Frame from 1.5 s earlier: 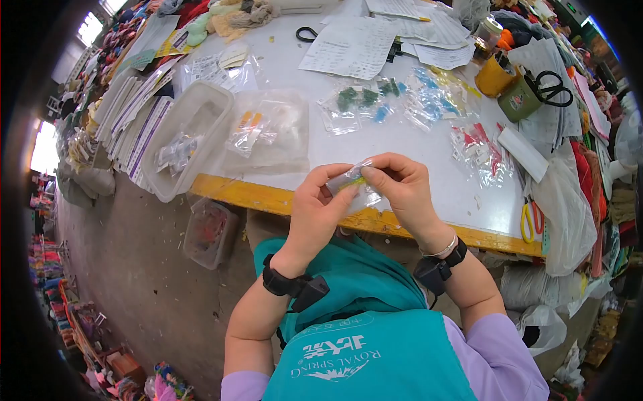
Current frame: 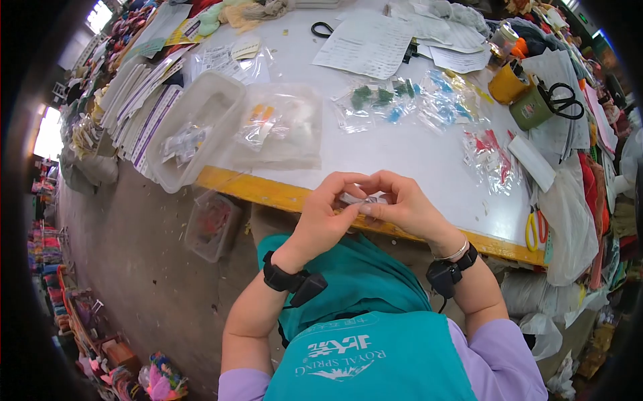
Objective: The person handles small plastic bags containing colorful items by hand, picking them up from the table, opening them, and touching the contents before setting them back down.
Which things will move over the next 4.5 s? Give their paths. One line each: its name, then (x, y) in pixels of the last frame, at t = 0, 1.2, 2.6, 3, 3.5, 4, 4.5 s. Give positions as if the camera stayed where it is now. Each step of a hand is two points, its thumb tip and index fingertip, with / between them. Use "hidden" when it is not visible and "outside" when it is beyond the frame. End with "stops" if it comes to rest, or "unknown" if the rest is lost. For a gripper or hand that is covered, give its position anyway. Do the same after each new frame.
folded bundle of small sample packets: (362, 199) (339, 210) (344, 214) (374, 213) (390, 206) (385, 206) (375, 220)
clear zip bag with orange label: hidden (261, 119) (352, 179) (378, 184) (390, 186) (385, 193) (379, 214)
left hand: (359, 205)/(364, 179) (238, 146)/(251, 131) (340, 176)/(339, 169) (363, 196)/(367, 184) (381, 212)/(388, 201) (381, 219)/(375, 202) (370, 213)/(362, 207)
right hand: (364, 205)/(364, 195) (346, 214)/(336, 208) (352, 218)/(343, 211) (379, 207)/(372, 201) (393, 199)/(390, 191) (395, 204)/(386, 212) (380, 223)/(386, 232)

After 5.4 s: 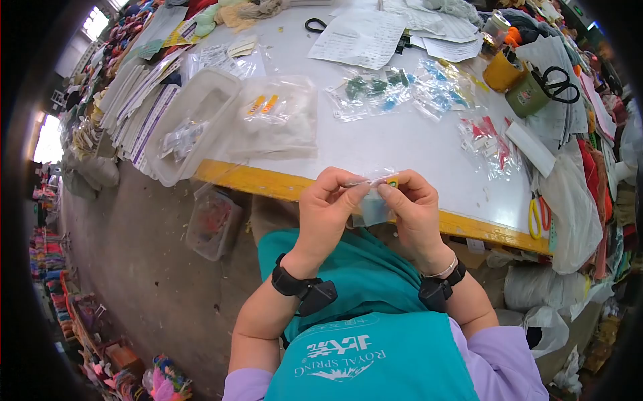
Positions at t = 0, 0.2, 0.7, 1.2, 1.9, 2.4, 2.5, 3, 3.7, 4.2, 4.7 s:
folded bundle of small sample packets: (371, 209) (370, 208) (369, 208) (369, 212) (369, 210) (368, 214) (366, 211) (366, 209) (360, 216) (363, 206) (352, 215)
clear zip bag with orange label: (371, 199) (370, 202) (369, 201) (369, 204) (369, 204) (368, 207) (366, 203) (367, 203) (360, 208) (363, 200) (351, 207)
left hand: (367, 192)/(367, 183) (362, 190)/(364, 186) (365, 192)/(362, 186) (365, 197)/(365, 189) (367, 199)/(366, 191) (366, 198)/(361, 193) (363, 197)/(360, 190) (363, 196)/(360, 190) (344, 187)/(354, 187) (360, 191)/(357, 187) (339, 188)/(345, 188)
right hand: (385, 189)/(384, 185) (384, 188)/(383, 184) (380, 190)/(378, 180) (382, 194)/(379, 186) (381, 194)/(379, 186) (378, 195)/(376, 189) (378, 193)/(376, 186) (378, 196)/(377, 189) (385, 188)/(379, 182) (372, 191)/(371, 187) (366, 191)/(366, 188)

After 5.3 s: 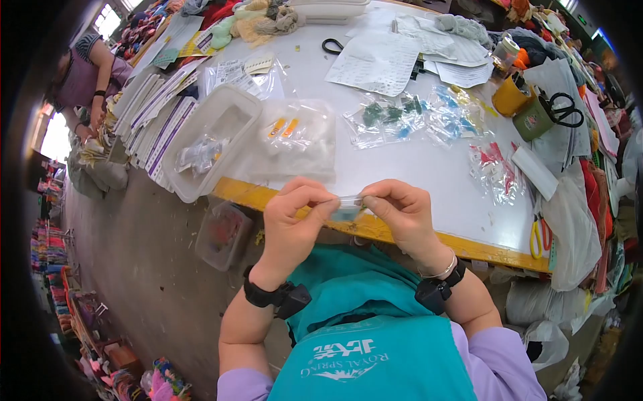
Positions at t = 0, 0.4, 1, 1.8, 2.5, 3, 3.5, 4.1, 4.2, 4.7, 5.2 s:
folded bundle of small sample packets: (347, 212) (351, 209) (377, 235) (357, 207) (315, 185) (200, 155) stops
clear zip bag with orange label: (347, 207) (351, 201) (377, 227) (357, 199) (317, 180) (203, 155) stops
small packets with red and other colored samples: hidden hidden hidden hidden hidden hidden hidden hidden hidden (515, 181) (392, 185)
left hand: (331, 204)/(334, 199) (346, 196)/(343, 184) (383, 232)/(380, 225) (351, 196)/(352, 190) (302, 167)/(301, 164) (264, 158)/(264, 137) (327, 177)/(335, 167) (356, 207)/(363, 200) (354, 210)/(361, 203) (405, 209)/(416, 187) (382, 183)/(389, 179)
right hand: (370, 198)/(363, 196) (371, 188)/(366, 178) (397, 227)/(396, 220) (381, 185)/(376, 180) (382, 177)/(374, 172) (389, 196)/(382, 195) (499, 192)/(500, 189) (528, 193)/(529, 185) (529, 193)/(529, 185) (529, 178)/(524, 179) (424, 162)/(418, 167)

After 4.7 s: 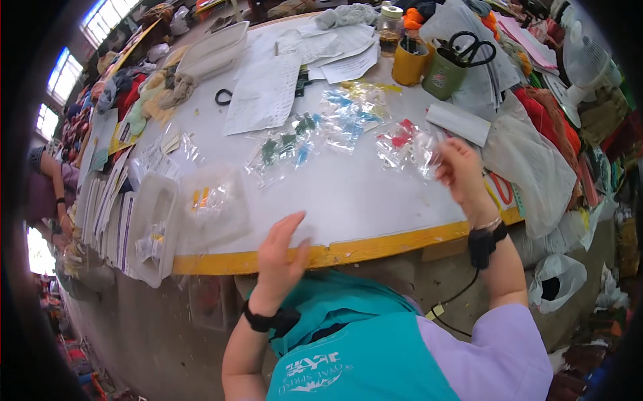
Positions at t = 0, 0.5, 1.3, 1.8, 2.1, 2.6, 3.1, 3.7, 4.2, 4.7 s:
small packets with red and other colored samples: (427, 155) (290, 219) (270, 222) (275, 211) (288, 219) (290, 217) (289, 217) (286, 218) (282, 215) (291, 220)
small packet with green sample: hidden hidden (270, 158) (288, 203) (298, 228) (300, 226) (300, 227) (297, 226) hidden hidden
small packet with blue sample: hidden hidden hidden hidden hidden hidden (337, 125) (343, 154) (286, 218) (301, 225)
left hand: (304, 239)/(303, 217) (279, 222)/(287, 214) (251, 220)/(261, 209) (266, 219)/(279, 205) (269, 217)/(277, 209) (273, 216)/(279, 209) (270, 214)/(280, 210) (267, 215)/(279, 207) (278, 224)/(286, 211) (274, 220)/(285, 210)
right hand: (442, 144)/(438, 147) (305, 189)/(306, 193) (271, 143)/(274, 144) (275, 222)/(281, 222) (322, 179)/(319, 172) (373, 107)/(373, 99) (341, 118)/(341, 116) (341, 150)/(344, 149) (291, 221)/(294, 220) (389, 108)/(391, 104)

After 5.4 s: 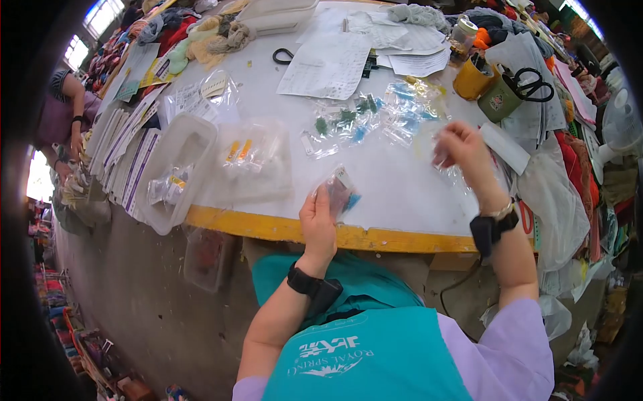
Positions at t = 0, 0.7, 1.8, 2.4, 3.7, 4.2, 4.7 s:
small packets with red and other colored samples: (341, 193) (342, 195) (328, 200) (321, 209) (332, 218) (333, 223) (331, 233)
small packet with yellow sample: (430, 143) (346, 207) (327, 216) (319, 224) (323, 217) hidden hidden
left hand: (321, 188)/(336, 180) (337, 199)/(346, 185) (300, 184)/(318, 184) (300, 189)/(313, 195) (325, 221)/(326, 210) (322, 234)/(333, 223) (317, 232)/(323, 220)
right hand: (441, 133)/(439, 137) (359, 193)/(349, 190) (335, 219)/(332, 209) (338, 233)/(333, 222) (340, 214)/(347, 207) (343, 215)/(337, 207) (329, 224)/(329, 223)

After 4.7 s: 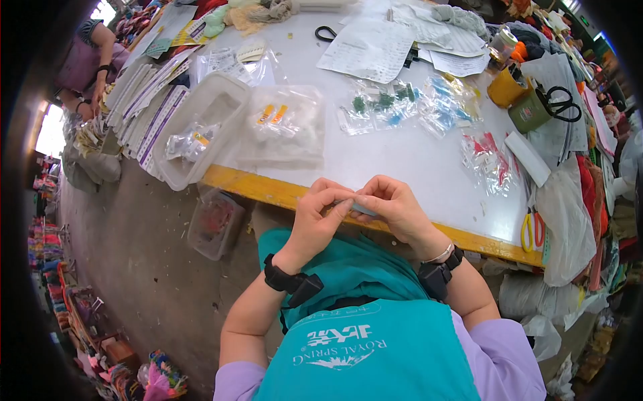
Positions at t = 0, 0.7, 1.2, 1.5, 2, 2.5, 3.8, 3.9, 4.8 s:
clear zip bag with orange label: (285, 119) (285, 119) (286, 118) (298, 134) (366, 162) (371, 157) (384, 155) (386, 155) (386, 164)
small packets with red and other colored samples: (362, 208) (352, 189) (358, 191) (359, 187) (378, 163) (392, 168) (395, 168) (396, 169) (389, 178)
left hand: (348, 205)/(355, 194) (284, 148)/(290, 130) (282, 130)/(287, 123) (293, 128)/(293, 123) (360, 158)/(361, 155) (367, 163)/(365, 142) (390, 173)/(395, 151) (391, 175)/(398, 151) (383, 186)/(388, 167)
right hand: (362, 198)/(361, 198) (363, 193)/(360, 186) (369, 195)/(367, 189) (370, 192)/(369, 185) (389, 169)/(388, 164) (402, 170)/(400, 166) (399, 171)/(403, 164) (400, 168)/(401, 163) (406, 181)/(406, 173)

